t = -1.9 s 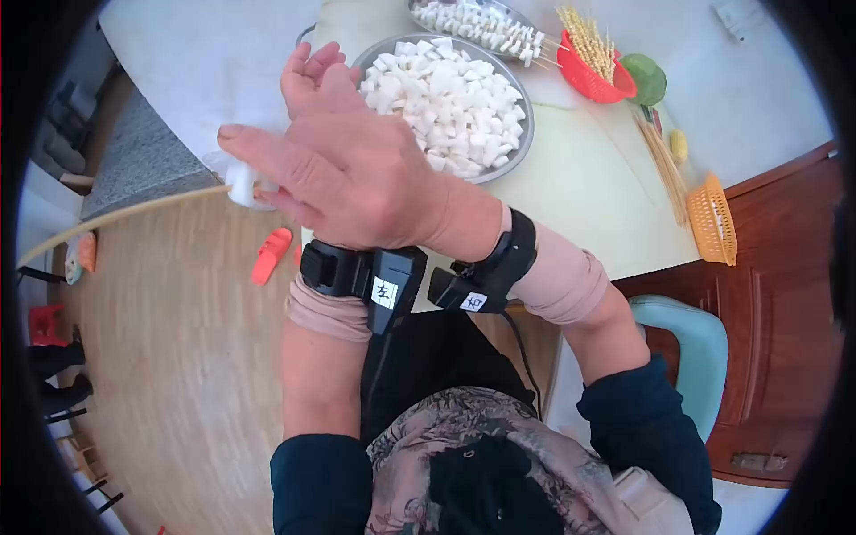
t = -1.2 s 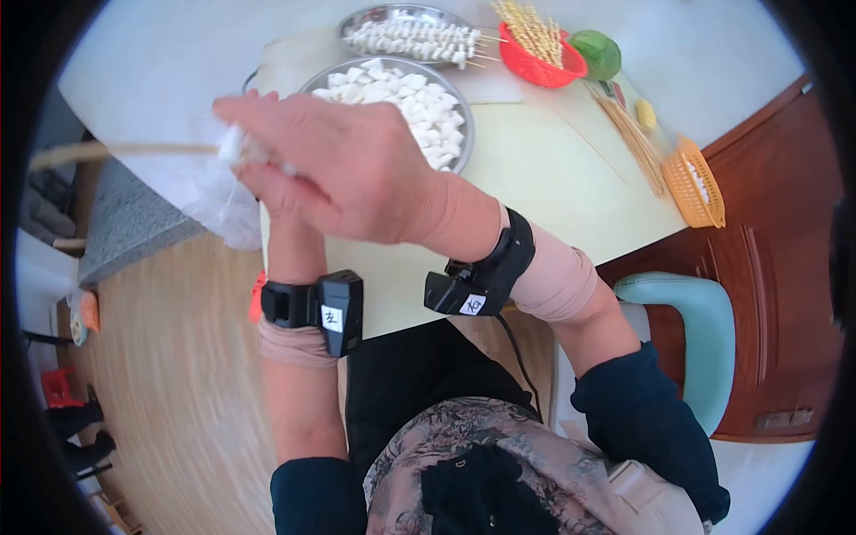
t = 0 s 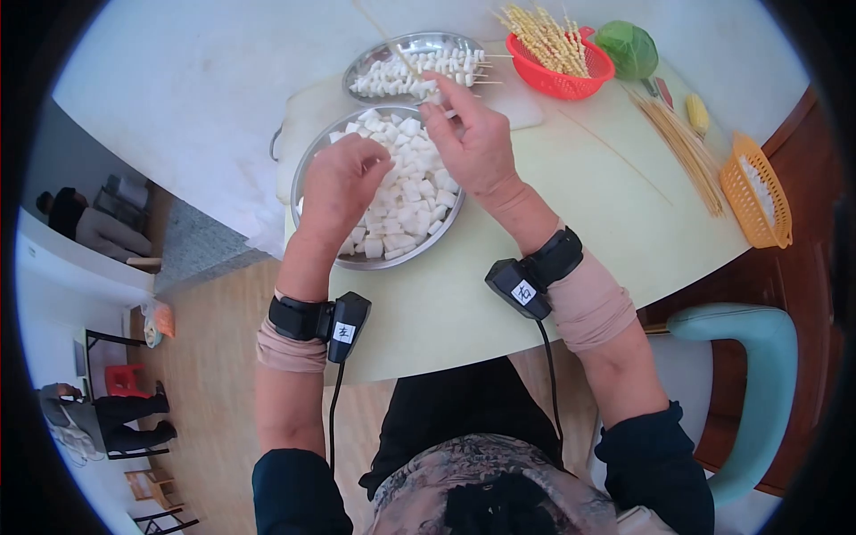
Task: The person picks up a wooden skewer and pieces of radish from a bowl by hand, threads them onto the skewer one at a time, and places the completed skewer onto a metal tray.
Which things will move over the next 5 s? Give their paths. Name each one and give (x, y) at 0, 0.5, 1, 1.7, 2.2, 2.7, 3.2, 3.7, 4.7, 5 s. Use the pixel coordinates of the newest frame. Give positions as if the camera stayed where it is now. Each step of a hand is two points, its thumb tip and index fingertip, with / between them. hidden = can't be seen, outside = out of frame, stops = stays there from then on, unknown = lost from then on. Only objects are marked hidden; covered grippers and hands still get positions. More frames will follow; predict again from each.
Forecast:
wooden skewer with radish pieces: (412, 72) (392, 81) (385, 95) (350, 165) (357, 187) (351, 190) (353, 190) stops
white radish piece: hidden (381, 157) (329, 155) (265, 167) (274, 164) (274, 161) (277, 161) (276, 164) (279, 159) (288, 159)
left hand: (388, 162)/(383, 158) (383, 172)/(381, 160) (327, 160)/(330, 150) (265, 175)/(265, 165) (274, 172)/(275, 162) (275, 168)/(276, 157) (279, 167)/(279, 156) (278, 166)/(278, 161) (277, 170)/(274, 160) (286, 169)/(281, 157)
right hand: (426, 110)/(431, 80) (416, 122)/(418, 85) (406, 137)/(405, 101) (390, 199)/(371, 168) (402, 218)/(377, 182) (402, 218)/(382, 185) stops

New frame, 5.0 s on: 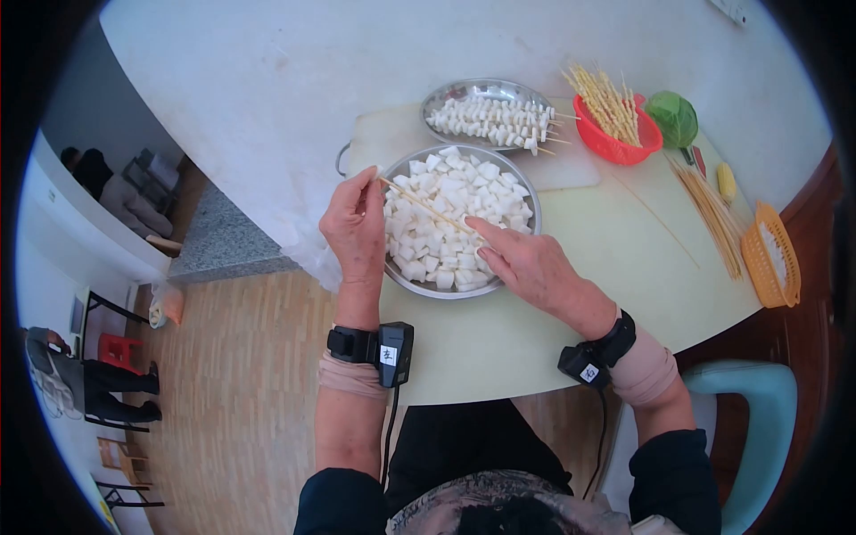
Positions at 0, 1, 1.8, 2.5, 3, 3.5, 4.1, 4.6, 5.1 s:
wooden skewer with radish pieces: (447, 221) (464, 210) (471, 202) (473, 206) (475, 193) (467, 204) (457, 217) (447, 220) (449, 221)
white radish piece: (379, 175) (459, 206) (478, 204) (482, 208) (482, 200) (476, 209) (468, 221) (464, 228) (466, 228)
white radish piece: hidden hidden hidden hidden hidden (419, 221) (378, 180) (363, 176) (368, 177)
left hand: (374, 184)/(371, 171) (456, 204)/(443, 193) (474, 214)/(471, 205) (474, 215)/(475, 207) (381, 187)/(378, 177) (417, 229)/(411, 217) (377, 185)/(380, 177) (363, 180)/(362, 169) (367, 181)/(365, 171)
right hand: (487, 253)/(475, 220) (488, 244)/(482, 211) (494, 239)/(491, 206) (490, 239)/(487, 207) (503, 229)/(501, 199) unknown

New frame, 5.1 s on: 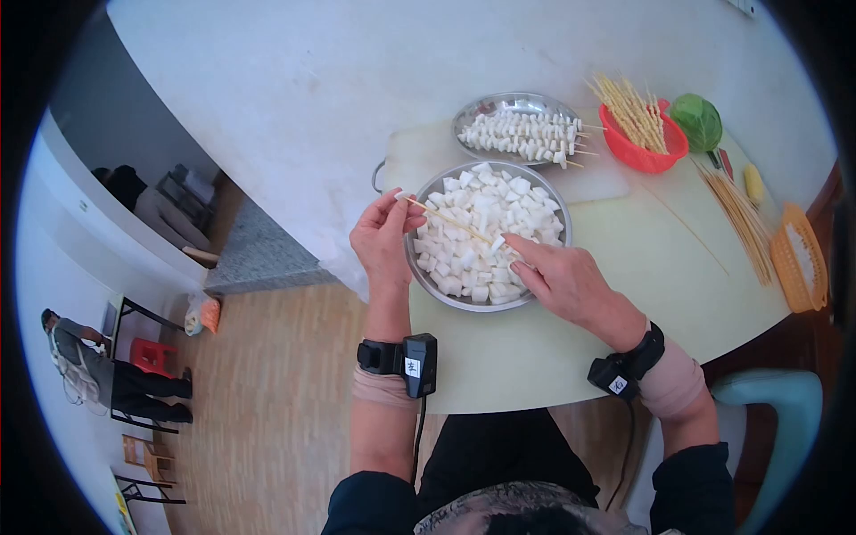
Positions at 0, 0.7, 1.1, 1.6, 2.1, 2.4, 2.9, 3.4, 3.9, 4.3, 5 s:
wooden skewer with radish pieces: (481, 237) (482, 236) (481, 235) (482, 236) (487, 237) (490, 233) (500, 225) stops
white radish piece: (498, 243) (497, 244) (497, 242) (496, 243) (497, 242) (500, 238) (506, 228) stops
white radish piece: (403, 195) (403, 193) (402, 190) (406, 195) (411, 194) (441, 199) (485, 213) (497, 220) (497, 221) hidden hidden
left hand: (401, 199)/(400, 189) (405, 198)/(404, 188) (402, 195)/(396, 182) (401, 197)/(396, 190) (408, 197)/(405, 189) (437, 203)/(436, 195) (479, 218)/(476, 203) (495, 226)/(493, 220) (492, 225)/(493, 214) (463, 265)/(460, 257) (476, 257)/(476, 243)
right hand: (519, 268)/(512, 239) (521, 267)/(513, 239) (521, 267)/(511, 237) (518, 267)/(511, 238) (517, 267)/(512, 239) (521, 265)/(515, 239) (523, 255)/(520, 229) (522, 256)/(522, 232) (522, 256)/(519, 229) (527, 248)/(523, 217) (525, 253)/(521, 227)

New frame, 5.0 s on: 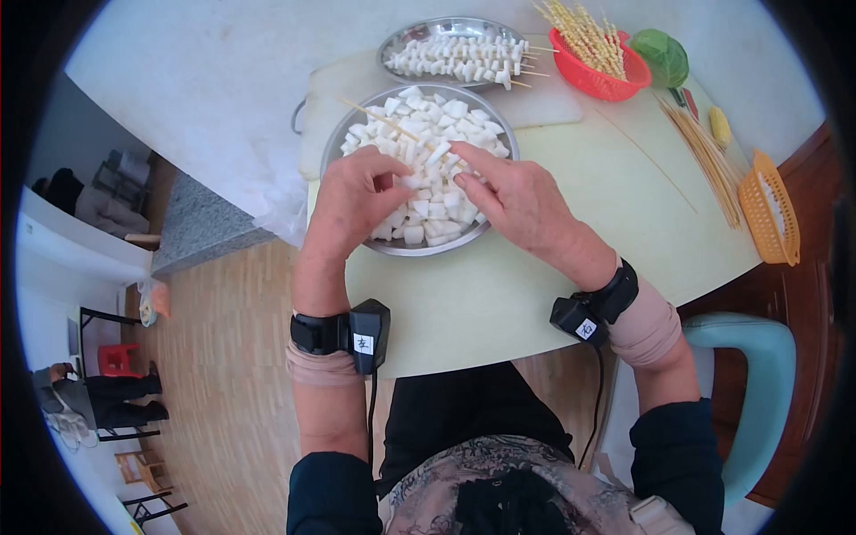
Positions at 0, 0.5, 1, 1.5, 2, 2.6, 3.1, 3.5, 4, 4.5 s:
wooden skewer with radish pieces: (425, 146) (416, 159) (410, 169) (413, 167) (412, 169) (414, 168) stops
white radish piece: (439, 152) (430, 166) stops
white radish piece: (412, 179) (336, 136) (316, 132) (312, 130) (316, 124) (341, 121) (373, 130) (384, 132) (394, 140) (401, 143)
left hand: (405, 192)/(404, 176) (343, 137)/(345, 135) (319, 134)/(322, 128) (318, 135)/(316, 127) (315, 131)/(317, 120) (336, 135)/(333, 118) (373, 139)/(365, 125) (382, 144)/(374, 130) (393, 152)/(390, 136) (399, 152)/(396, 139)
right hand: (463, 182)/(457, 153) (458, 193)/(450, 162) (457, 200)/(446, 171) (458, 200)/(448, 171) (456, 201)/(446, 166) (454, 203)/(444, 178) (455, 198)/(447, 166) (455, 198)/(450, 169) unknown

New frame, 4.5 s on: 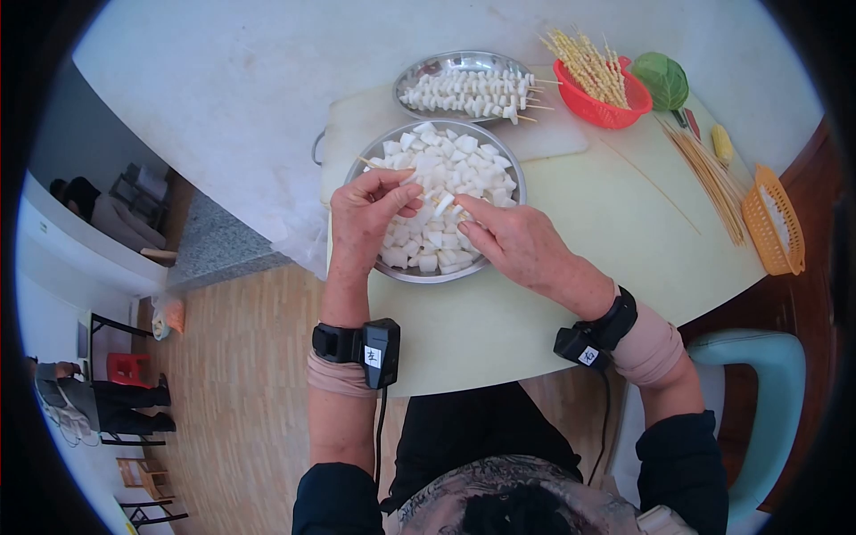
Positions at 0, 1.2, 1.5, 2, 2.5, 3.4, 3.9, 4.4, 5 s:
wooden skewer with radish pieces: (432, 198) (437, 195) (438, 195) (438, 193) (439, 192) (445, 172) (429, 192) (424, 205) (425, 204)
white radish piece: (443, 205) (448, 201) (449, 201) (449, 200) (449, 198) (458, 180) (444, 200) (440, 213) (441, 213)
white radish piece: (416, 178) (429, 177) (429, 177) (431, 175) (433, 177) hidden hidden hidden hidden
white radish piece: hidden hidden hidden hidden hidden (426, 211) (362, 168) (338, 164) (341, 159)
left hand: (414, 187)/(412, 174) (423, 186)/(422, 174) (423, 184)/(422, 171) (424, 183)/(426, 169) (428, 184)/(429, 174) (424, 221)/(420, 207) (368, 174)/(364, 169) (342, 169)/(337, 162) (342, 168)/(335, 154)
right hand: (468, 228)/(463, 202) (467, 227)/(462, 192) (468, 228)/(462, 195) (469, 225)/(465, 197) (468, 224)/(466, 196) (479, 208)/(477, 184) (468, 227)/(461, 199) (464, 237)/(457, 208) (466, 237)/(460, 209)

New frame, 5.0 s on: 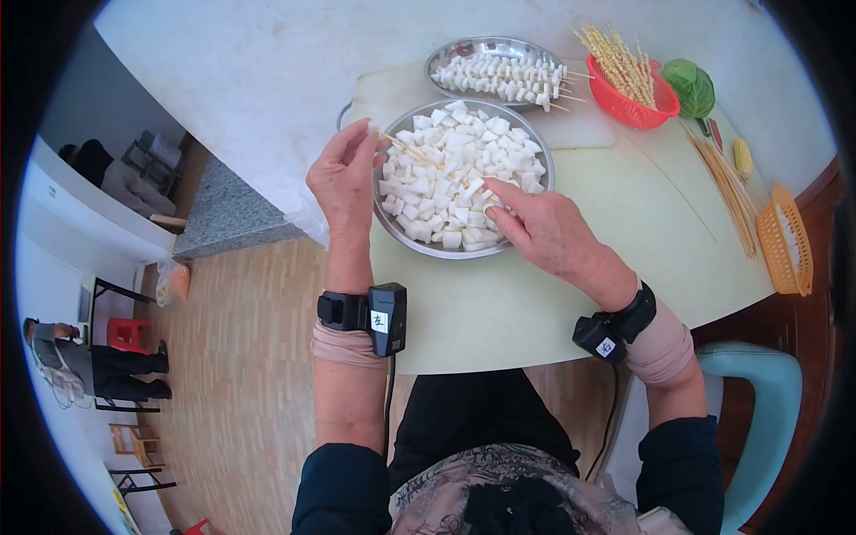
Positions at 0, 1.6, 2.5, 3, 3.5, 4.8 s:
white radish piece: (373, 127) (401, 134) (438, 149) (442, 151) (455, 162) (456, 163)
left hand: (373, 135)/(367, 122) (408, 138)/(391, 125) (436, 149)/(426, 142) (441, 153)/(432, 141) (446, 155)/(438, 148) (450, 157)/(443, 151)

